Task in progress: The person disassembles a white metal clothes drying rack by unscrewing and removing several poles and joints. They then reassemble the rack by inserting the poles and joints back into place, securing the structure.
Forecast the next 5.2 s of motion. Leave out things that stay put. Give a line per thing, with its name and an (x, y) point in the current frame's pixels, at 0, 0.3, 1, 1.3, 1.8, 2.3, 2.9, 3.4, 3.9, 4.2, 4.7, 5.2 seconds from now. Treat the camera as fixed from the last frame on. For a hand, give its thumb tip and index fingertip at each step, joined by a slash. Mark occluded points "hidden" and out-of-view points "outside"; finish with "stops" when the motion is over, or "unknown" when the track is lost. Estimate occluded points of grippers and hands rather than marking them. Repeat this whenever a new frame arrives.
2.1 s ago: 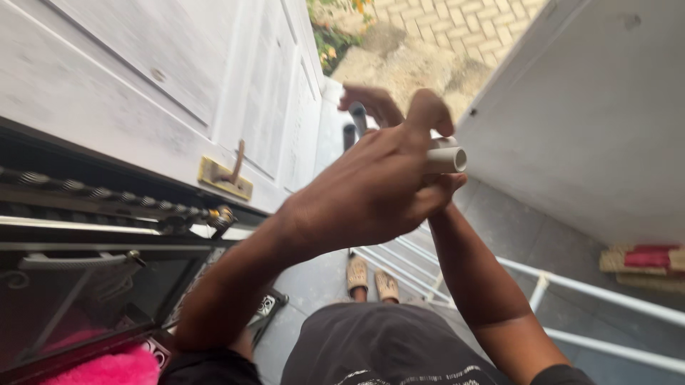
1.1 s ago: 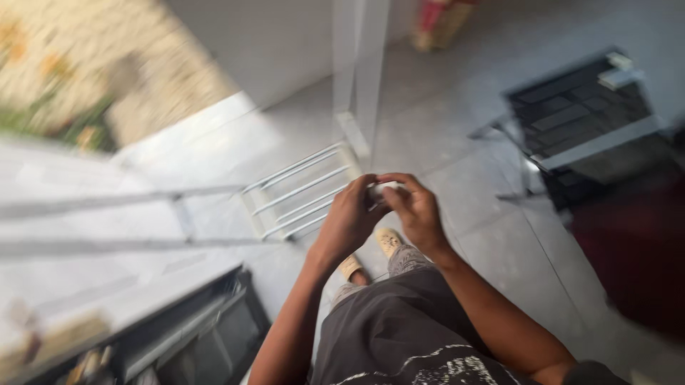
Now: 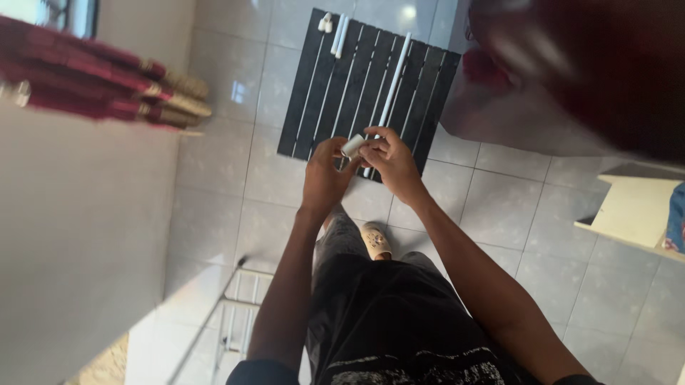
white plastic corner joint: (352, 149) (365, 97) (359, 63) (324, 8) stops
left hand: (359, 161)/(345, 142) (367, 119)/(353, 110) (360, 81)/(348, 75) (358, 86)/(341, 73) (345, 133)/(329, 126) outside/(268, 380) outside outside outside outside outside outside
right hand: (365, 151)/(366, 135) (379, 124)/(377, 121) (359, 88)/(363, 84) (362, 93)/(364, 90) (359, 143)/(348, 128) outside outside outside outside outside outside (218, 375)/(206, 360)

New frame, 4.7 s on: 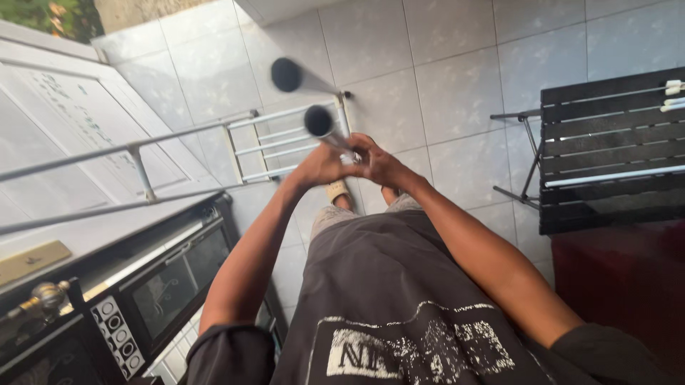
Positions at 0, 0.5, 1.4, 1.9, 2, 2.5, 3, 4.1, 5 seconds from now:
long white metal pole: (334, 137) (412, 121) (406, 117) (407, 100) (405, 115) (413, 115) (418, 110) (381, 75) (442, 79)
left hand: (368, 167)/(371, 149) (375, 149)/(381, 147) (371, 161)/(372, 151) (369, 160)/(369, 148) (368, 163)/(369, 146) (367, 164)/(372, 152) (368, 162)/(373, 151) (379, 152)/(368, 140) (395, 191)/(388, 175)
right hand: (349, 169)/(347, 140) (360, 162)/(366, 144) (356, 171)/(358, 158) (360, 166)/(357, 160) (359, 165)/(358, 158) (362, 168)/(360, 160) (363, 165)/(360, 159) (360, 167)/(360, 155) (408, 142)/(400, 131)

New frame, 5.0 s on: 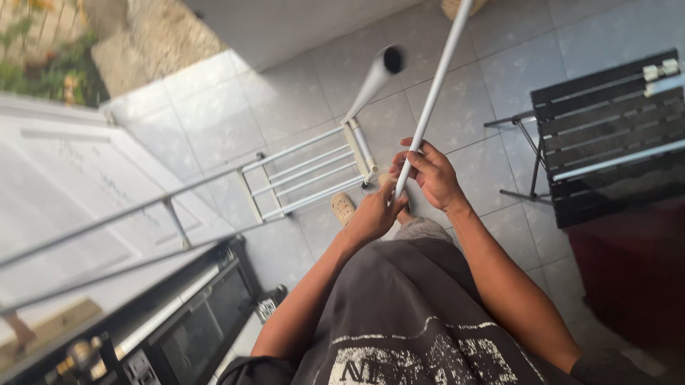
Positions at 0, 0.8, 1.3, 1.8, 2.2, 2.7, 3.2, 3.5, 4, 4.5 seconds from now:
long white metal pole: (433, 94) (583, 146) (563, 147) (557, 125) (540, 126) (619, 151) stops
long white metal pole: (370, 86) (370, 86) (370, 86) (370, 86) (370, 86) (370, 86) (370, 86) (370, 86) (311, 89) (323, 126)
left hand: (406, 200)/(397, 186) (501, 196)/(502, 185) (510, 174)/(511, 161) (510, 168)/(510, 158) (512, 170)/(513, 160) (521, 166)/(521, 156) (514, 145)/(516, 126) (404, 117)/(393, 112) (345, 91)/(342, 72) (313, 70)/(319, 77)
right hand: (411, 152)/(402, 144) (543, 169)/(531, 166) (527, 156)/(523, 158) (513, 142)/(518, 145) (509, 139)/(516, 142) (530, 148)/(533, 152) (515, 121)/(512, 122) (419, 93)/(413, 89) (334, 114)/(327, 118) (334, 118)/(328, 127)

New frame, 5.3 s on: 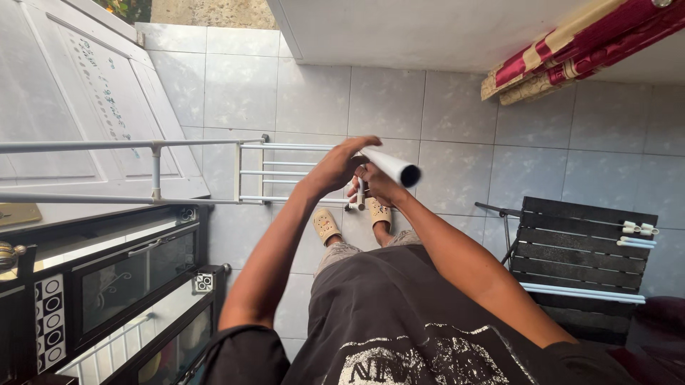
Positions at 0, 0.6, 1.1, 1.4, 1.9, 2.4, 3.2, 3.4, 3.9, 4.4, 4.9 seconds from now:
long white metal pole: (387, 164) (430, 175) (438, 170) (437, 162) (434, 162) (439, 156) (409, 175) (403, 170) (442, 141) (447, 178) (488, 101)
left hand: (365, 164)/(374, 146) (366, 167)/(385, 152) (376, 164)/(390, 153) (382, 161)/(383, 151) (380, 161)/(384, 150) (381, 158)/(385, 145) (378, 163)/(381, 144) (352, 163)/(350, 143) (376, 178)/(371, 168) (383, 183)/(375, 173) (374, 171)/(361, 158)
right hand: (356, 167)/(356, 177) (365, 170)/(365, 182) (368, 169)/(367, 180) (366, 168)/(367, 176) (367, 169)/(368, 175) (370, 167)/(366, 174) (368, 173)/(365, 176) (375, 160)/(389, 141) (361, 138)/(371, 156) (366, 146)/(366, 156) (413, 136)/(407, 161)

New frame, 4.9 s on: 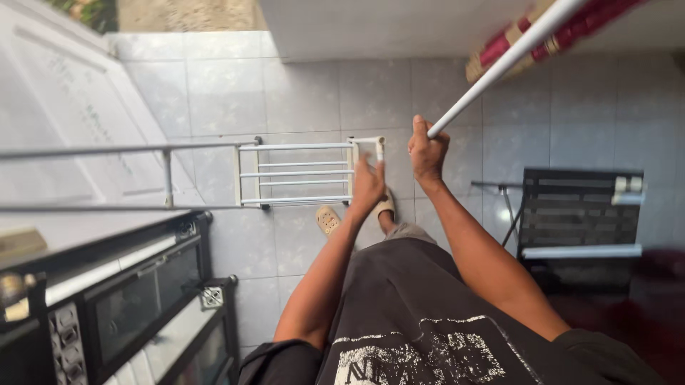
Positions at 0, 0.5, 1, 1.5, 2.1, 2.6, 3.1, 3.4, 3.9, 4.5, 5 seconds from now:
long white metal pole: (498, 70) (542, 178) (629, 284) (621, 277) (584, 255) (578, 248) (578, 245) (580, 244) (588, 248) (583, 252) (632, 273)
left hand: (380, 159)/(364, 148) (473, 234)/(472, 219) (517, 291)/(525, 280) (538, 286)/(539, 277) (517, 271)/(514, 264) (516, 269)/(512, 262) (520, 271)/(515, 263) (521, 270)/(516, 263) (519, 268)/(514, 262) (518, 271)/(515, 265) (536, 270)/(532, 261)
right hand: (419, 118)/(415, 144) (492, 218)/(473, 216) (532, 279)/(523, 271) (533, 255)/(534, 257) (531, 239)/(533, 245) (523, 238)/(525, 240) (522, 239)/(526, 239) (524, 240)/(527, 241) (528, 244)/(530, 246) (519, 252)/(527, 255) (529, 264)/(531, 261)

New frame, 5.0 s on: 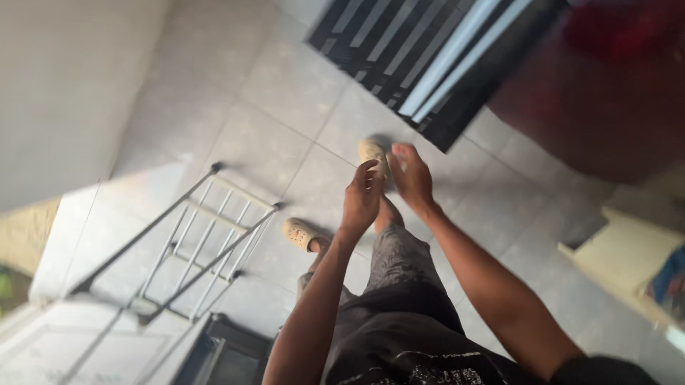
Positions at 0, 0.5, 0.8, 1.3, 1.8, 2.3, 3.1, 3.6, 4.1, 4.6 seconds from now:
left hand: (379, 174)/(377, 161) (249, 256)/(246, 237) (157, 355)/(150, 340) outside outside outside outside outside outside outside
right hand: (389, 157)/(396, 146) (269, 239)/(261, 226) (173, 349)/(158, 337) outside outside (87, 372)/(87, 360) (89, 376)/(87, 368) (89, 379)/(81, 374) outside/(76, 380) (86, 381)/(84, 372)

